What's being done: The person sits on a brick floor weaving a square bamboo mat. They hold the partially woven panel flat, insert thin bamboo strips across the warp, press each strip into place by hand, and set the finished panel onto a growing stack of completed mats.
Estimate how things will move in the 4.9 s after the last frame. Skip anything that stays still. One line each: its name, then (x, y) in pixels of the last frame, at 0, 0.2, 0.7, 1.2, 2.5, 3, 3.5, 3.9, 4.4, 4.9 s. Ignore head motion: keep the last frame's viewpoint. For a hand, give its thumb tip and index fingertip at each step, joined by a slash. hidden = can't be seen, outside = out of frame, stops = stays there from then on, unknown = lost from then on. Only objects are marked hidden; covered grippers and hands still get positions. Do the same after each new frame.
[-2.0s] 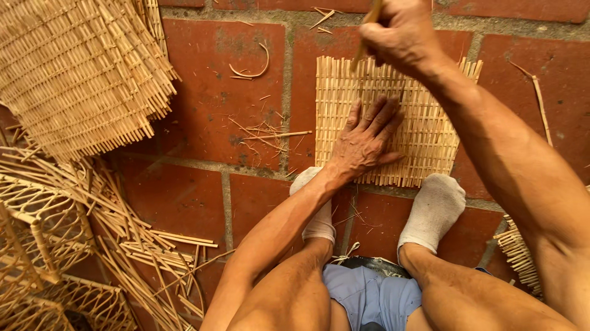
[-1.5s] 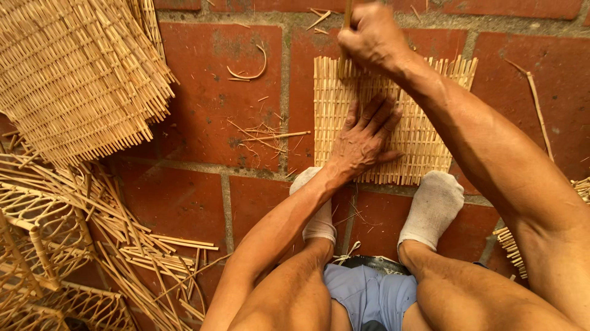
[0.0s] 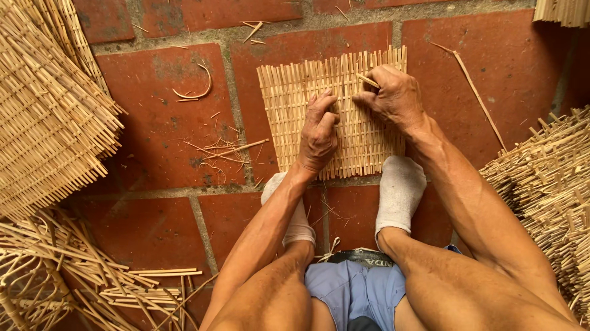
square woven bamboo mat: (334, 114) (334, 114) (336, 113) (336, 117) (334, 122) (323, 76) (320, 81) stops
flat bamboo stick tool: (370, 82) (373, 79) (379, 35) (384, 25) (443, 123) (379, 152) (370, 137) (369, 135) (397, 111) (372, 139)
left hand: (330, 115)/(334, 121) (334, 114)/(337, 120) (353, 115)/(353, 103) (348, 109)/(354, 91) (339, 61)/(337, 58) (296, 14)/(290, 11) (339, 80)/(331, 37) (342, 78)/(339, 42) (366, 85)/(371, 50) (346, 82)/(345, 48)
right hand: (351, 95)/(372, 90) (365, 71)/(373, 83) (369, 64)/(370, 68) (364, 40)/(353, 44) (451, 106)/(426, 110) (367, 156)/(373, 144) (373, 148)/(385, 154) (375, 146)/(387, 153) (401, 120)/(411, 131) (378, 153)/(385, 155)

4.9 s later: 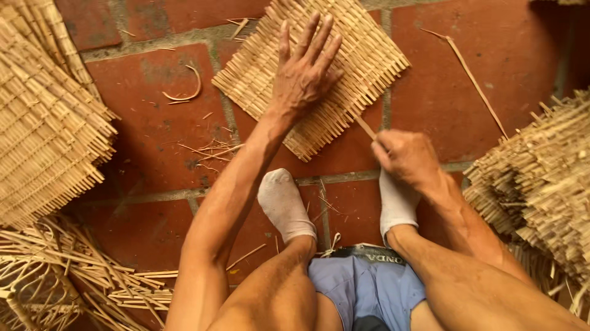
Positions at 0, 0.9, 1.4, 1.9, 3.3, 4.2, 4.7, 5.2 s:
square woven bamboo mat: (312, 72) (324, 70) (324, 71) (315, 77) (321, 76) (315, 71) (307, 75) (545, 63)
flat bamboo stick tool: (367, 129) (332, 148) (323, 160) (359, 139) (366, 97) (378, 126) (377, 26) hidden
left hand: (338, 72)/(335, 35) (337, 94)/(333, 53) (330, 87)/(326, 57) (330, 97)/(328, 66) (349, 94)/(328, 46) (372, 117)/(331, 50) (261, 137)/(234, 120) (259, 157)/(235, 134)
right hand: (375, 143)/(382, 145) (338, 157)/(348, 158) (329, 169)/(338, 169) (361, 152)/(369, 154) (371, 97)/(377, 107) (375, 128)/(379, 127) (368, 59)/(371, 61) outside

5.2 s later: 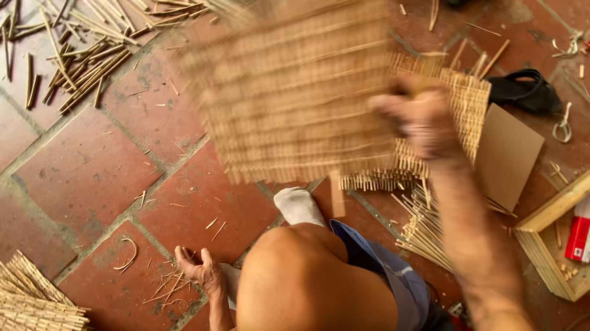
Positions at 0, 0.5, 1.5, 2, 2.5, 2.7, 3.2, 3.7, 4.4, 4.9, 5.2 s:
square woven bamboo mat: (295, 92) (400, 124) stops
square woven bamboo mat: (32, 311) (32, 311) outside outside (194, 175) (205, 176) (226, 187) (230, 185) (234, 187) (233, 184) (232, 183)
flat bamboo stick tool: hidden hidden hidden (287, 165) (291, 118) (275, 130) (274, 150) (251, 140) (198, 150) (178, 168) (177, 171)
left hand: (204, 251)/(178, 247) (178, 270)/(154, 269) outside outside (166, 224)/(163, 214) (176, 233)/(168, 221) (193, 229)/(183, 222) (215, 213)/(202, 207) (267, 191)/(246, 173) (262, 189)/(242, 174) (262, 189)/(242, 173)
right hand: (376, 106)/(380, 112) (470, 148)/(478, 147) unknown

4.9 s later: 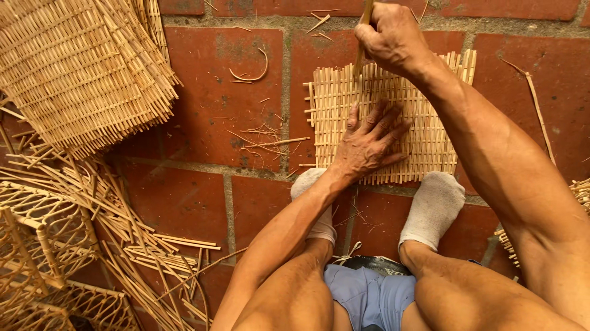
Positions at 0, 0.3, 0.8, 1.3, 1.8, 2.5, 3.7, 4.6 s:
flat bamboo stick tool: (363, 39) (356, 40) (454, 41) (443, 39) (457, 43) (410, 40) (495, 11) hidden
left hand: (406, 156)/(409, 119) (406, 157)/(410, 119) (429, 168)/(436, 122) (428, 167)/(434, 120) (428, 168)/(435, 122) (386, 140)/(383, 122) (362, 90)/(362, 70) (432, 144)/(443, 121)
right hand: (366, 19)/(368, 36) (357, 22)/(364, 40) (466, 12)/(460, 36) (458, 16)/(457, 34) (466, 17)/(465, 36) (403, 23)/(407, 39) (451, 30)/(445, 32) (462, 80)/(464, 88)

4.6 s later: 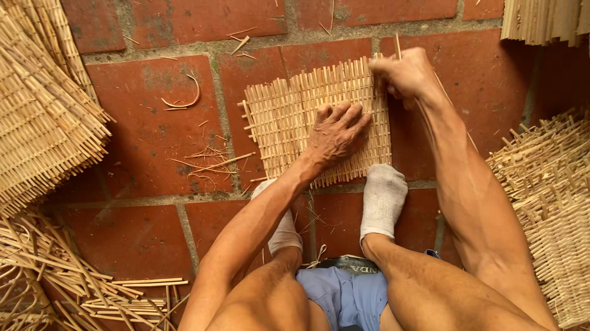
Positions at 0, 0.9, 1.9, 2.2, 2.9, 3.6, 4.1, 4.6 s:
flat bamboo stick tool: hidden (340, 43) (327, 39) (324, 39) (295, 42) (280, 53) (275, 59) (305, 109)
left hand: (366, 134)/(369, 112) (357, 141)/(349, 106) (360, 145)/(351, 109) (359, 144)/(352, 108) (347, 146)/(330, 106) (349, 146)/(333, 105) (348, 145)/(332, 106) (345, 153)/(330, 111)
right hand: (378, 74)/(381, 80) (335, 28)/(345, 46) (321, 36)/(328, 40) (318, 33)/(328, 40) (293, 3)/(297, 15) (271, 13)/(282, 24) (260, 22)/(271, 30) unknown

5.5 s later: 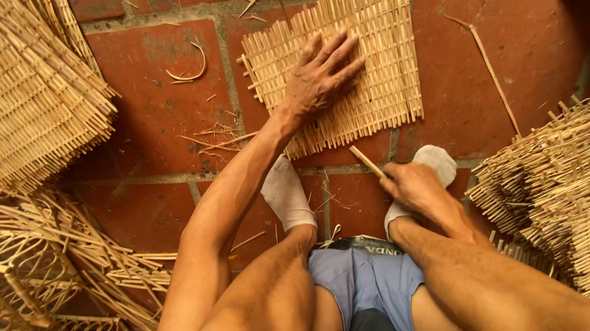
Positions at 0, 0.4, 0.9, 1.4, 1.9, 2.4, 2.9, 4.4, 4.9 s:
flat bamboo stick tool: (369, 163) (368, 160) (367, 153) (387, 150) (386, 152) (336, 160) (334, 162) (363, 160) (358, 163)
left hand: (359, 84)/(366, 51) (362, 103)/(373, 63) (362, 102)/(374, 67) (376, 87)/(387, 66) (373, 91)/(389, 59) (337, 104)/(340, 57) (338, 104)/(342, 55) (338, 108)/(338, 60) (358, 104)/(358, 56)
right hand: (382, 179)/(385, 171) (372, 179)/(379, 175) (369, 173)/(376, 171) (386, 167)/(393, 169) (384, 174)/(386, 169) (335, 175)/(344, 177) (334, 179)/(341, 180) (354, 174)/(359, 179) (357, 178)/(363, 179)

